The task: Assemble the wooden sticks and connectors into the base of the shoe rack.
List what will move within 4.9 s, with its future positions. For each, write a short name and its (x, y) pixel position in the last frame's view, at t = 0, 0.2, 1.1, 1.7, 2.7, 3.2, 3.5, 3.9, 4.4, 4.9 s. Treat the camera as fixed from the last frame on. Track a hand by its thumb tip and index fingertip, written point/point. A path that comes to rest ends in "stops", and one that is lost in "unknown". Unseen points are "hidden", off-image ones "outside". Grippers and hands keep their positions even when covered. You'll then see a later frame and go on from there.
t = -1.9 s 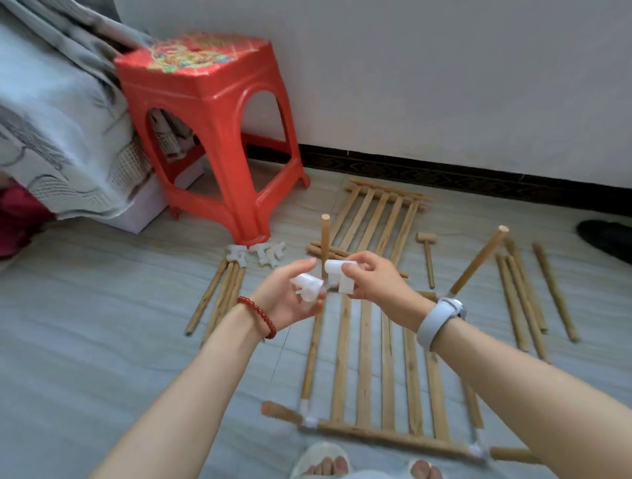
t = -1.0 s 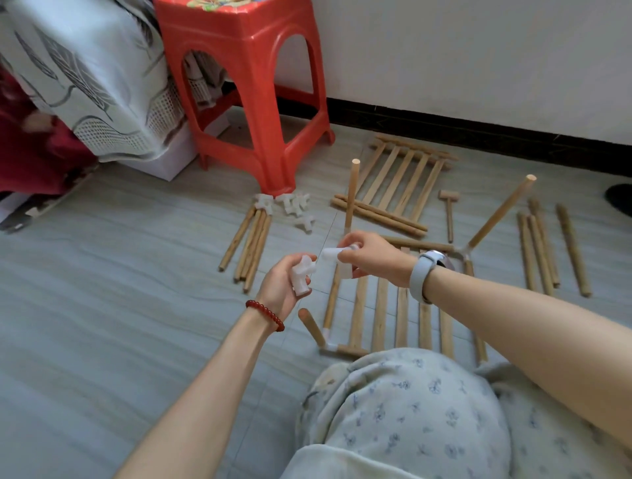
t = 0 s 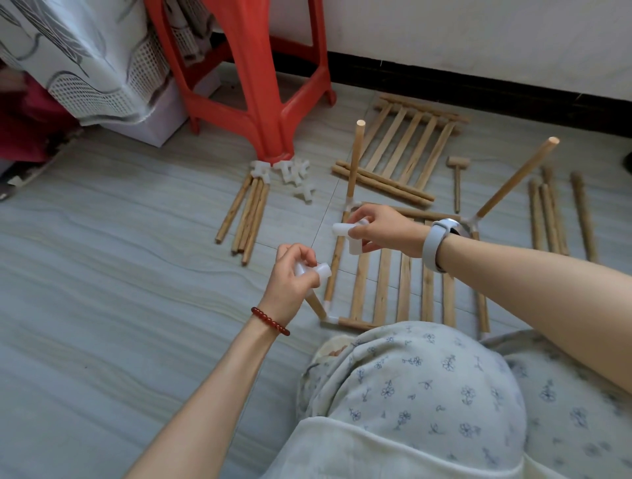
white plastic connector: (314, 272) (317, 275) (320, 278) (323, 269) (302, 238) (290, 243) (293, 247) (299, 238) hidden hidden
white plastic connector: (350, 234) (349, 231) (362, 227) (370, 232) (329, 297) (333, 300) (333, 300) (333, 301) (338, 301) (466, 214)
left hand: (318, 276)/(317, 265) (305, 268)/(312, 268) (326, 260)/(321, 253) (329, 251)/(319, 254) (317, 255)/(294, 245) (295, 211)/(283, 241) (312, 219)/(287, 239) (321, 237)/(299, 235) (323, 233)/(330, 225) (399, 217)/(397, 198)
right hand: (346, 231)/(346, 220) (348, 228)/(346, 219) (362, 222)/(358, 213) (366, 226)/(361, 219) (304, 276)/(302, 279) (305, 277)/(305, 281) (305, 277)/(306, 281) (304, 277)/(304, 281) (306, 282)/(310, 285) (456, 204)/(446, 200)

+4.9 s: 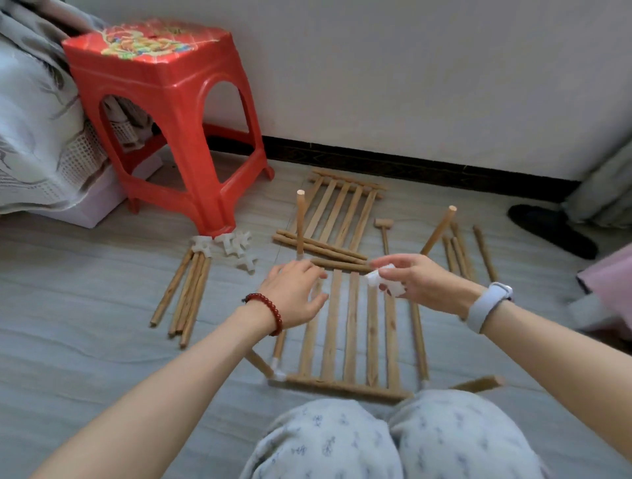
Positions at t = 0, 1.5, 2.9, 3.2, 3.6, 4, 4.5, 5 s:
white plastic connector: (386, 281) (535, 379) (523, 377) (519, 376) (504, 382) (512, 384) (523, 377) hidden
left hand: (329, 289)/(328, 270) (494, 397)/(493, 397) (489, 392)/(477, 399) (499, 397)/(498, 409) (488, 395)/(484, 399) (487, 396)/(480, 391) (374, 270)/(371, 267) (219, 263)/(220, 259)
right hand: (376, 272)/(368, 269) (520, 361)/(523, 377) (493, 373)/(524, 385) (505, 358)/(538, 389) (507, 347)/(505, 341) (523, 356)/(503, 371) (406, 277)/(400, 278) (278, 266)/(274, 259)

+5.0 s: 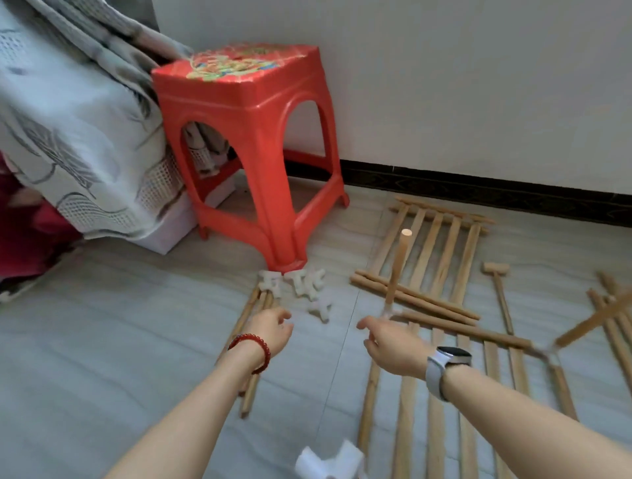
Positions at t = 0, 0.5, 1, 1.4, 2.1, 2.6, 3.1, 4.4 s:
white plastic connector: hidden hidden hidden (366, 295) (375, 240) (387, 224) (395, 219) hidden
white plastic connector: (321, 310) (321, 310) (342, 337) (390, 282) (445, 263) (408, 258) (409, 259) (502, 254)
left hand: (288, 321)/(289, 313) (330, 318)/(321, 284) (338, 317)/(339, 320) (378, 271)/(388, 280) (381, 230)/(386, 233) (388, 211)/(392, 206) (402, 211)/(402, 196) (409, 215)/(421, 220)
right hand: (363, 332)/(355, 319) (372, 330)/(366, 326) (379, 337)/(376, 336) (379, 283)/(387, 284) (444, 253)/(444, 254) (395, 247)/(394, 244) (394, 245)/(395, 246) (500, 238)/(492, 240)

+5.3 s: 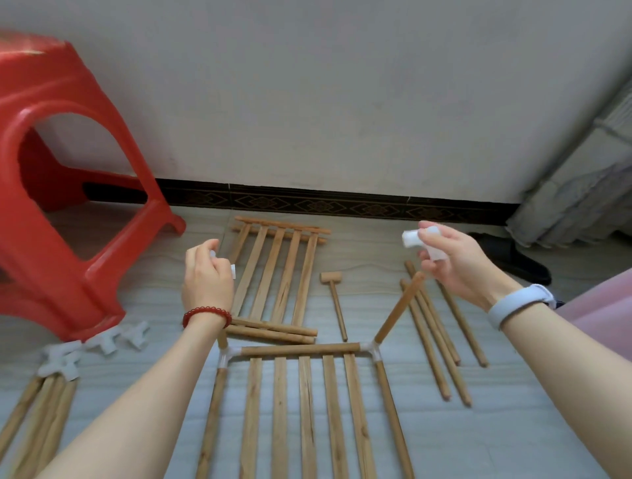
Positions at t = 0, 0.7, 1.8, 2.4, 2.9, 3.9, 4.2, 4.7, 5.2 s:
white plastic connector: (225, 267) (229, 271) (223, 274) (213, 274) stops
white plastic connector: (425, 242) (427, 267) (415, 267) (334, 280) stops
slatted wooden rack base with posts: (307, 415) (307, 415) (307, 415) (307, 415) (319, 433) (319, 436) (326, 430) (363, 420) (362, 409)
left hand: (212, 258)/(213, 241) (215, 255)/(222, 235) (218, 258)/(220, 234) (178, 317)/(185, 309) outside outside outside (225, 430)/outside (236, 392)/(230, 435)
right hand: (416, 233)/(412, 226) (433, 251)/(441, 258) (422, 258)/(421, 265) (397, 297)/(421, 296) outside outside outside outside outside

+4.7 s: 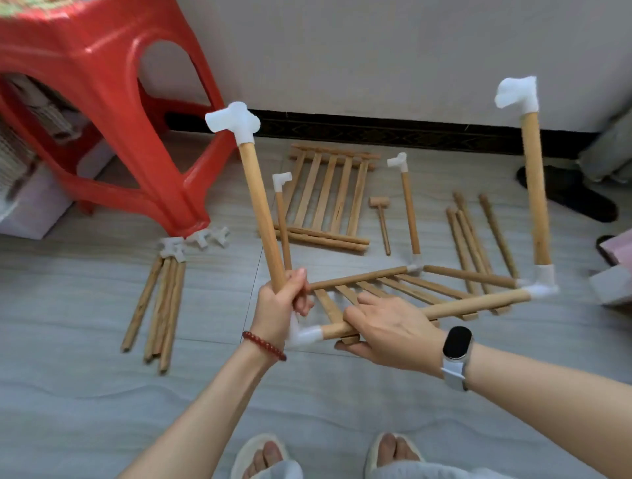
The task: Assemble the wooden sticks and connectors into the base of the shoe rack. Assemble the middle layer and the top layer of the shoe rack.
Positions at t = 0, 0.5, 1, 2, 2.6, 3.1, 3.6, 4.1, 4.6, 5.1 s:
white plastic connector: (235, 121) (235, 121) (235, 121) (235, 121) (235, 121) (235, 121) (235, 121) (235, 121) (235, 121) (246, 223)
slatted wooden rack base with posts: (400, 294) (401, 286) (401, 291) (372, 318) (354, 338) stops
slatted wooden shelf panel: (325, 194) (325, 194) (325, 194) (325, 194) (323, 194) (329, 187) (342, 172) (368, 142) (396, 173) (371, 233)
left hand: (305, 271)/(307, 295) (312, 248)/(310, 270) (323, 260)/(322, 284) (276, 399)/(262, 382) (306, 270)/(313, 253) (294, 291)/(307, 273) (306, 259)/(306, 250) (284, 223)/(287, 219) (302, 253)/(307, 275) (284, 318)/(291, 348)
right hand: (344, 352)/(363, 330) (336, 332)/(360, 308) (342, 346)/(362, 321) (329, 381)/(315, 371) (353, 246)/(351, 237) (356, 225)/(353, 216) (376, 206)/(369, 200) (447, 174)/(426, 169) (533, 299)/(520, 276) (371, 383)/(357, 330)

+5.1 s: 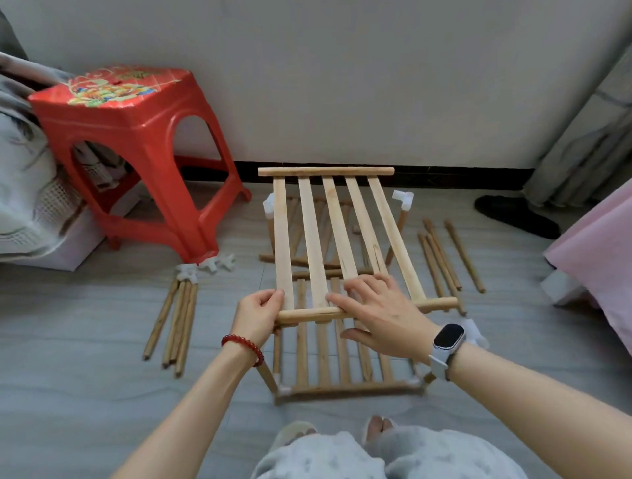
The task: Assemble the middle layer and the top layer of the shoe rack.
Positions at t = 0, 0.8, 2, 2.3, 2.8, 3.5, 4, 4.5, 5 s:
white plastic connector: (256, 343) (262, 333) (261, 352) (262, 354) (261, 355) (269, 352) (265, 354) (266, 358) hidden
slatted wooden shelf panel: (341, 237) (344, 258) (351, 269) (351, 271) (348, 269) (349, 267) (346, 266) (331, 269) (345, 270)
left hand: (280, 291)/(285, 309) (244, 320)/(256, 330) (261, 361)/(265, 359) (259, 365)/(264, 358) (258, 367)/(273, 331) (254, 321)/(267, 319) (250, 322)/(262, 323) (251, 324)/(263, 325) (321, 344)/(311, 331)
right hand: (341, 330)/(330, 296) (329, 333)/(310, 306) (350, 336)/(319, 320) (349, 337)/(318, 321) (347, 338)/(316, 319) (348, 338)/(316, 318) (350, 340)/(319, 320) (327, 338)/(298, 322) (344, 347)/(325, 306)

